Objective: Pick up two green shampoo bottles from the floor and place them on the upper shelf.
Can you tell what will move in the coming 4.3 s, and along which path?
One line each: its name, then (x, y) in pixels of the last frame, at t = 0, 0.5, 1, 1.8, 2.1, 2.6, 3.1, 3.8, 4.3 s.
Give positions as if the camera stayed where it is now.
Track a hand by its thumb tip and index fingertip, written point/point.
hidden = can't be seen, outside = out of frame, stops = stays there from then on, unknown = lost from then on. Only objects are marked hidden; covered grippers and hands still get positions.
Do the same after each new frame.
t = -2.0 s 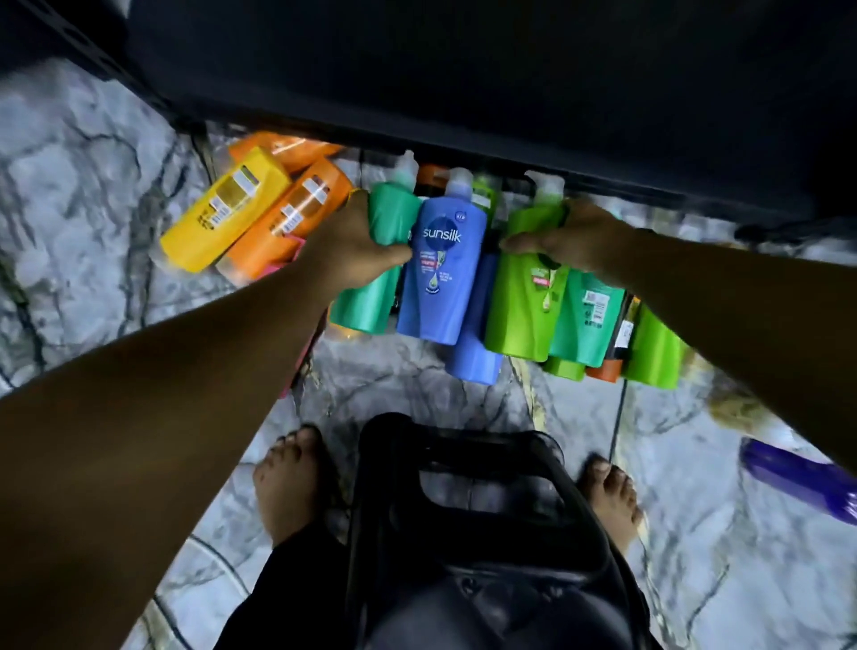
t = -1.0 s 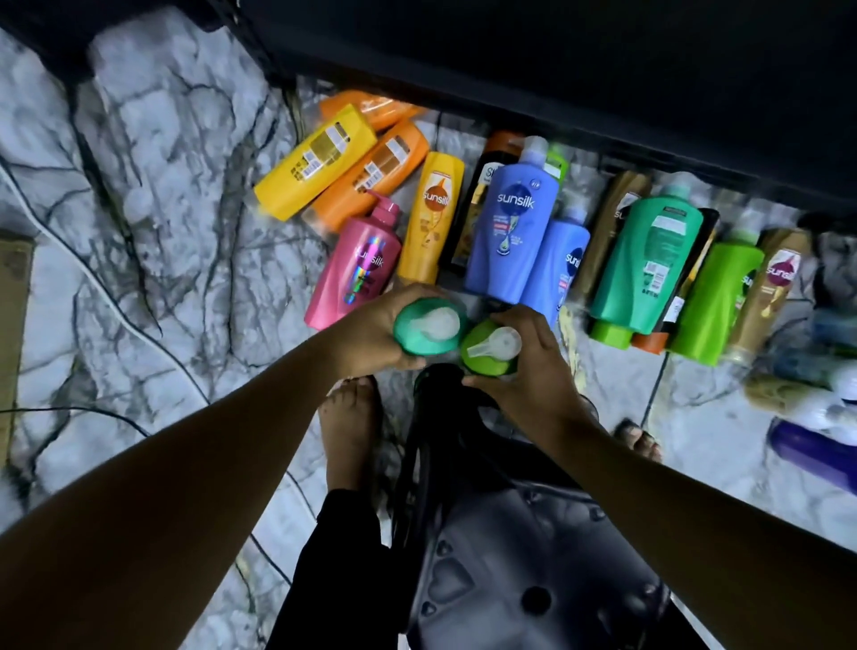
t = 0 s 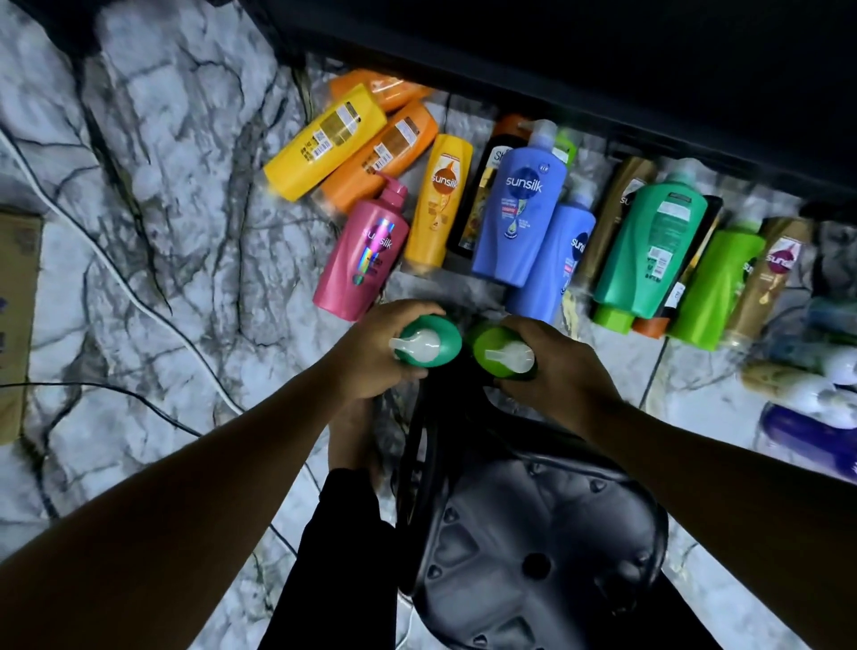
teal green Sunsilk pump bottle: (428, 343) (458, 318) hidden hidden hidden hidden hidden hidden hidden
lime green Sunsilk pump bottle: (502, 352) (631, 314) hidden hidden hidden hidden hidden hidden hidden
left hand: (425, 380)/(437, 313) (473, 383)/(480, 259) unknown
right hand: (500, 385)/(503, 321) (596, 376)/(617, 258) unknown

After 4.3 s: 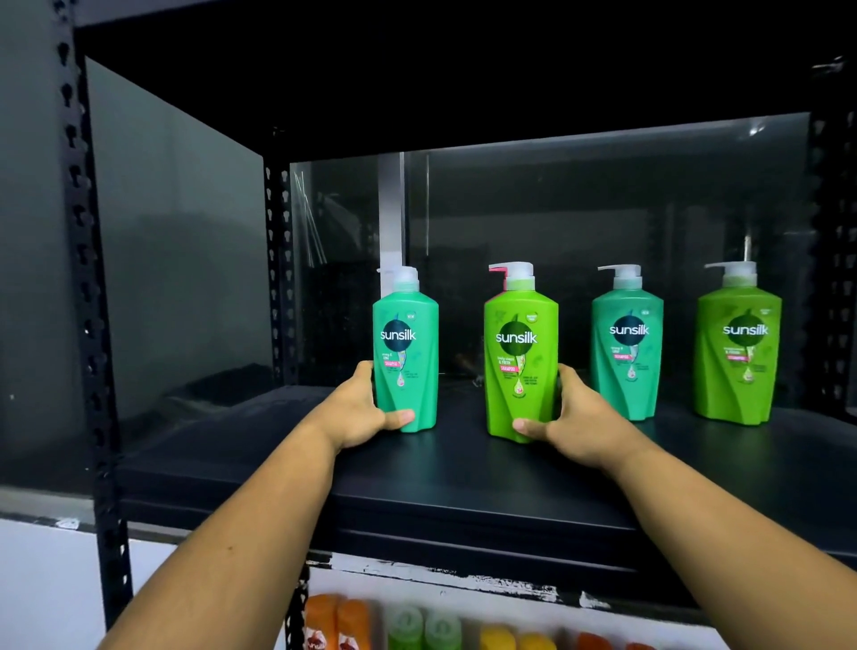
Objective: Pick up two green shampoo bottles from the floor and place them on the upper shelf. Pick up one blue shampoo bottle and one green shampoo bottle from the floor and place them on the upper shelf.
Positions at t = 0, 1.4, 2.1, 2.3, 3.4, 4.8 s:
left hand: (410, 420)/(391, 377) (412, 414)/(392, 380) (439, 549)/(442, 486) outside/(441, 608) unknown
right hand: (515, 427)/(534, 373) (512, 425)/(536, 378) (518, 551)/(501, 493) outside/(494, 588) unknown

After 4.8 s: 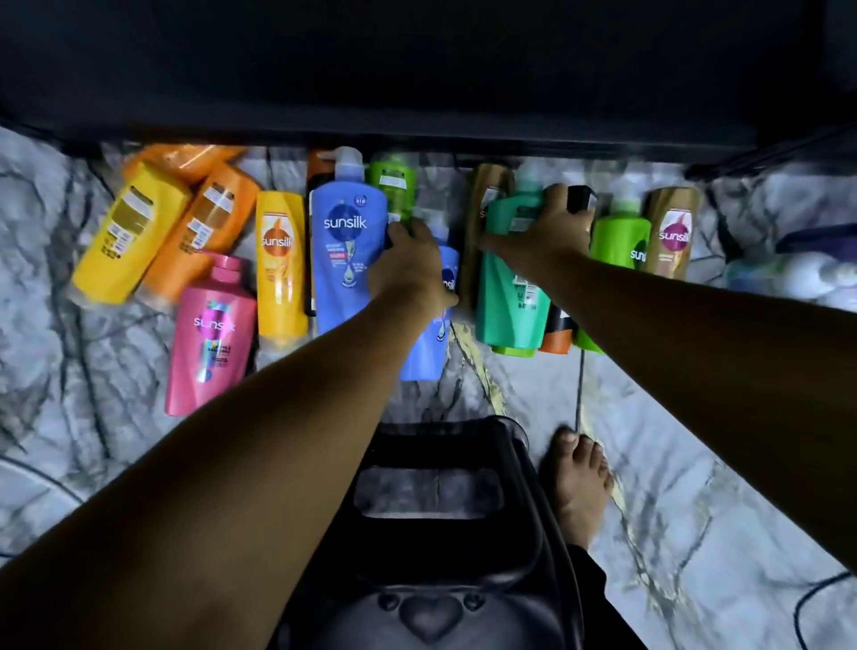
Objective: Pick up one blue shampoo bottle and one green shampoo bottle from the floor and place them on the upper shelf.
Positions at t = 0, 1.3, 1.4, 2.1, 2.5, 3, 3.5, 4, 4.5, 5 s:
blue Sunsilk pump bottle: (428, 315) (387, 411) (392, 410) (399, 406) hidden hidden hidden hidden hidden hidden
teal green Sunsilk pump bottle: (514, 272) (484, 422) (485, 418) (482, 419) hidden hidden hidden hidden hidden hidden
left hand: (456, 302)/(412, 231) (383, 445)/(392, 368) (388, 444)/(397, 366) (401, 450)/(396, 361) unknown
right hand: (476, 235)/(540, 201) (469, 469)/(477, 389) (468, 461)/(482, 375) (480, 464)/(480, 378) unknown

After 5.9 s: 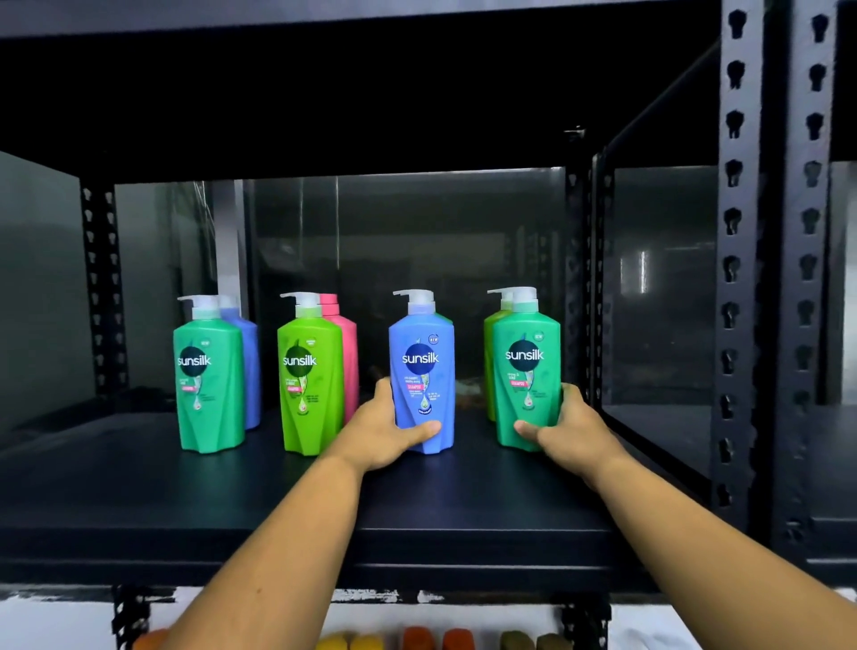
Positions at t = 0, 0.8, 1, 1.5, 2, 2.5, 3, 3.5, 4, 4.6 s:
left hand: (436, 429)/(409, 389) (428, 444)/(408, 397) (428, 444)/(409, 396) (427, 443)/(408, 399) (421, 470)/(396, 430) (364, 590)/(376, 526) outside unknown
right hand: (517, 431)/(544, 399) (524, 437)/(548, 398) (523, 438)/(546, 399) (522, 436)/(546, 400) (511, 466)/(537, 448) (400, 588)/(408, 525) outside unknown

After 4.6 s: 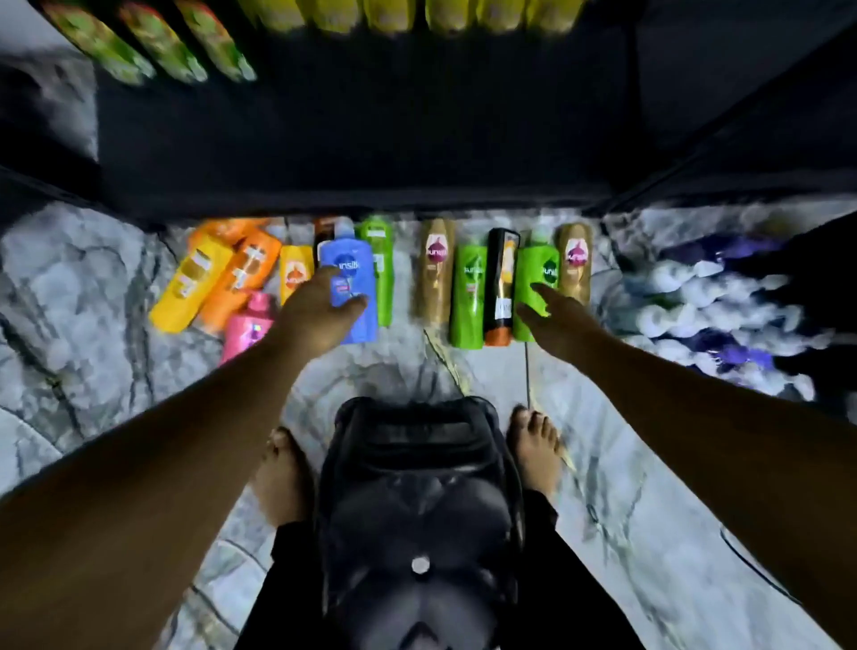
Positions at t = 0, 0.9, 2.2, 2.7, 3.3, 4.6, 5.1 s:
blue Sunsilk pump bottle: (347, 285) (362, 303) (378, 369) (371, 383) (206, 426) hidden hidden
lime green Sunsilk pump bottle: (536, 285) (527, 298) (426, 374) (418, 376) (385, 462) hidden hidden
left hand: (363, 299)/(338, 273) (392, 307)/(339, 268) (389, 396)/(373, 345) (375, 412)/(371, 357) (259, 505)/(218, 349) unknown
right hand: (516, 308)/(534, 287) (505, 280)/(543, 260) (424, 401)/(432, 348) (430, 404)/(423, 348) (385, 526)/(446, 333) unknown

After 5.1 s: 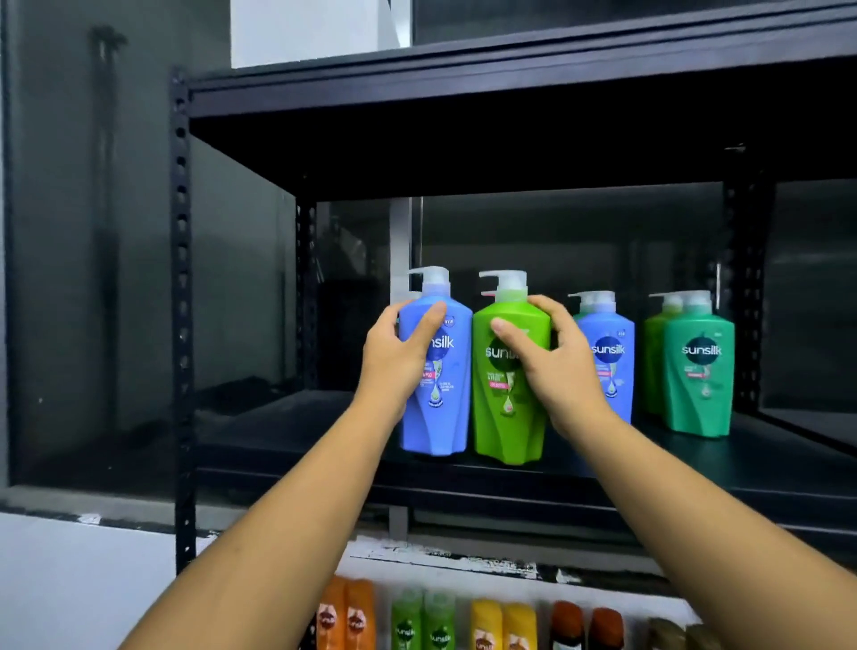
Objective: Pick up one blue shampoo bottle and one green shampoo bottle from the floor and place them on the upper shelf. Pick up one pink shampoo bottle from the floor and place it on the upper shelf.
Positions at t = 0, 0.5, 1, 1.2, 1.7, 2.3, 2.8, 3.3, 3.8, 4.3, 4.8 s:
blue Sunsilk pump bottle: (435, 371) (434, 376) (413, 370) (411, 368) (407, 369) (405, 369) (407, 369) (407, 369) hidden hidden hidden
left hand: (444, 307)/(431, 310) (445, 411)/(434, 368) (427, 412)/(407, 375) (423, 408)/(401, 376) (418, 406)/(394, 372) (416, 407)/(391, 373) (410, 443)/(392, 430) (404, 596)/(400, 544) outside outside outside
right hand: (496, 323)/(519, 299) (484, 405)/(506, 371) (487, 415)/(511, 386) (492, 417)/(520, 382) (495, 425)/(520, 389) (494, 424)/(520, 391) (507, 444)/(536, 460) (465, 600)/(462, 552) outside outside outside

